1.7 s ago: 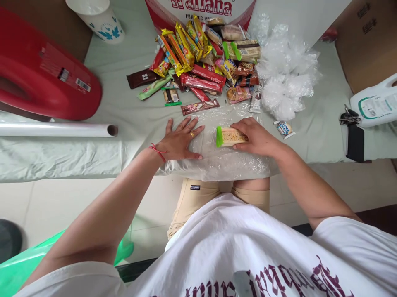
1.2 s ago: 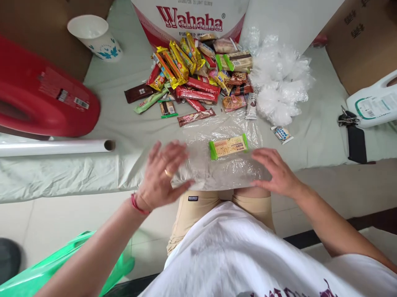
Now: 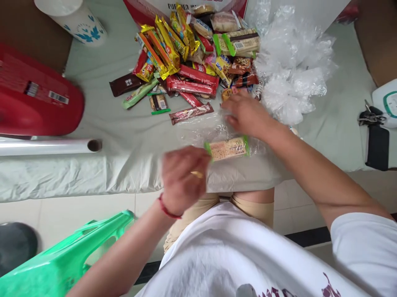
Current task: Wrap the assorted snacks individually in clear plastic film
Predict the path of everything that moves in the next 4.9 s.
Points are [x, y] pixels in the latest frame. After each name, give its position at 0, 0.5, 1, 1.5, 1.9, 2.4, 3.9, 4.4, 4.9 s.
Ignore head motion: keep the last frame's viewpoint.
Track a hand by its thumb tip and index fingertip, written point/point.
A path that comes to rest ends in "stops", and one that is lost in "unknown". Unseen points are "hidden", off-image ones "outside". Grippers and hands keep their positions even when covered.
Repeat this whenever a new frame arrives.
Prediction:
green-edged beige snack packet: [228, 148] [230, 145] [219, 152] [234, 142] [231, 148] [234, 150] [288, 146] [320, 79] [342, 33]
clear plastic film sheet: [221, 139] [224, 141] [219, 153] [246, 148] [238, 149] [237, 151] [290, 145] [321, 78] [342, 33]
left hand: [198, 164]/[210, 155] [211, 155]/[219, 147] [195, 150]/[193, 145] [223, 149]/[226, 153] [227, 153]/[225, 141] [229, 157]/[234, 152] [291, 143]/[291, 138] [284, 149]/[290, 151] [280, 150]/[288, 154]
right hand: [226, 118]/[224, 113] [219, 125]/[218, 125] [226, 167]/[212, 153] [230, 171]/[221, 168] [250, 148]/[253, 143] [248, 141]/[252, 146] [300, 153]/[290, 142] unknown

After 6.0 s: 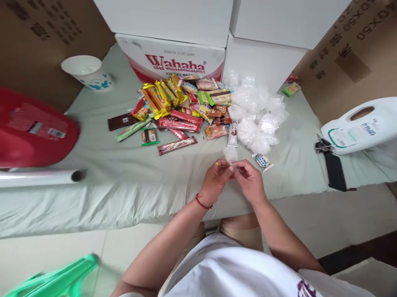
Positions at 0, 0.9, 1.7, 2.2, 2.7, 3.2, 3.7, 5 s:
clear plastic film sheet: [231, 156] [215, 171] [210, 161] [215, 166] [218, 170] [228, 171] [230, 171] [212, 177]
left hand: [234, 167]/[231, 168] [212, 171]/[213, 174] [198, 162]/[192, 165] [209, 178]/[200, 171] [207, 162]/[204, 173] [215, 165]/[219, 176] [215, 169]/[214, 180] [171, 169]/[168, 174]
right hand: [233, 167]/[234, 166] [217, 177]/[217, 176] [248, 162]/[247, 166] [222, 168]/[221, 169] [234, 167]/[229, 163] [240, 162]/[236, 165] [244, 167]/[239, 167] [246, 164]/[249, 168]

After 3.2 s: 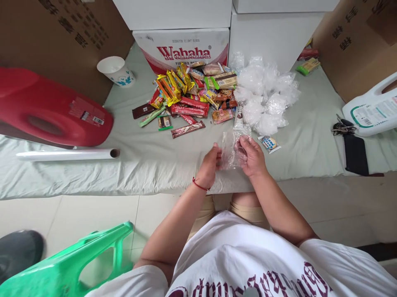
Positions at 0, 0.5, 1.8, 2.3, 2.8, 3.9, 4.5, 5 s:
clear plastic film sheet: [231, 148] [233, 147] [217, 156] [211, 156] [213, 156] [206, 150] [205, 152] [205, 162]
left hand: [218, 142]/[223, 154] [218, 145]/[218, 157] [181, 147]/[179, 152] [241, 174]/[241, 166] [237, 159]/[237, 162] [176, 127]/[171, 130] [202, 175]/[204, 166] [160, 185]/[172, 182]
right hand: [240, 136]/[238, 142] [244, 141]/[241, 145] [250, 143]/[253, 148] [239, 145]/[244, 149] [256, 146]/[246, 147] [240, 113]/[245, 117] [220, 148]/[231, 137] [242, 158]/[246, 146]

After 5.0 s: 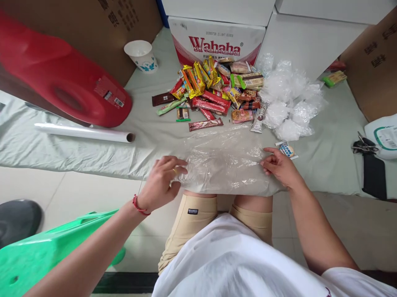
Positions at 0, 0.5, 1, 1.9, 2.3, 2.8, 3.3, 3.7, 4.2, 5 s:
green-edged brown-striped wafer packet: [251, 82] [251, 82] [251, 82] [250, 77] [218, 149] [219, 151] [224, 150] [224, 150] [224, 150] [216, 152]
clear plastic film sheet: [222, 161] [224, 161] [224, 161] [224, 161] [224, 161] [224, 161] [224, 161] [224, 157] [219, 151] [218, 150]
left hand: [175, 178]/[187, 176] [204, 146]/[203, 135] [205, 148]/[204, 133] [206, 148]/[204, 133] [204, 148]/[204, 133] [200, 144]/[204, 133] [199, 194]/[204, 183] [185, 175]/[188, 174] [181, 137]/[183, 129] [202, 158]/[213, 155]
right hand: [259, 163]/[262, 151] [267, 167]/[267, 161] [250, 88]/[246, 76] [246, 93]/[247, 82] [224, 157]/[218, 143] [225, 156]/[220, 144] [242, 186]/[240, 164] [255, 178]/[250, 177] [245, 126]/[244, 123] [224, 161]/[217, 160]

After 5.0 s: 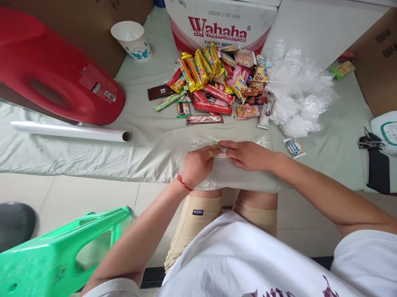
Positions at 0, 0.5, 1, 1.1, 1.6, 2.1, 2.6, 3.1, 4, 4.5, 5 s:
green-edged brown-striped wafer packet: [222, 150] [227, 150] [236, 149] [234, 149] [236, 150] [237, 150] [225, 144] [235, 147] [290, 154] [361, 107] [345, 64]
clear plastic film sheet: [225, 148] [223, 155] [238, 149] [246, 149] [241, 150] [242, 151] [225, 144] [236, 147] [291, 154] [362, 107] [345, 64]
left hand: [208, 157]/[219, 153] [202, 150]/[197, 154] [227, 150]/[227, 146] [227, 153]/[228, 147] [232, 154]/[236, 149] [231, 154]/[236, 150] [230, 160]/[237, 150] [237, 165]/[240, 150] [292, 159]/[286, 150] [295, 152]/[297, 145] [280, 157]/[292, 151]
right hand: [231, 159]/[223, 159] [232, 170]/[235, 170] [248, 149]/[243, 150] [256, 133]/[254, 129] [251, 148]/[251, 145] [266, 146]/[265, 151] [233, 145]/[225, 143] [232, 180]/[223, 170] [297, 167]/[283, 154] [344, 115]/[345, 115] [345, 70]/[348, 71]

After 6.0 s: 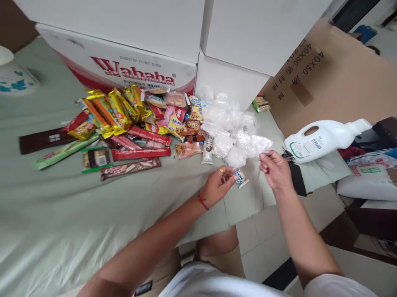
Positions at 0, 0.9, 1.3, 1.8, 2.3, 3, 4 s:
clear plastic film sheet: [255, 145] [186, 191] [196, 190] [198, 201] [185, 197] [177, 195] [177, 198]
left hand: [240, 178]/[235, 175] [162, 191]/[164, 192] [157, 199]/[174, 199] [164, 219]/[154, 212] [131, 198]/[127, 207] [124, 183]/[126, 195] [140, 221]/[136, 221]
right hand: [260, 156]/[264, 157] [190, 192]/[195, 186] [195, 182]/[200, 187] [226, 180]/[230, 183] [223, 182]/[223, 184] [162, 218]/[160, 212] [193, 201]/[194, 201]

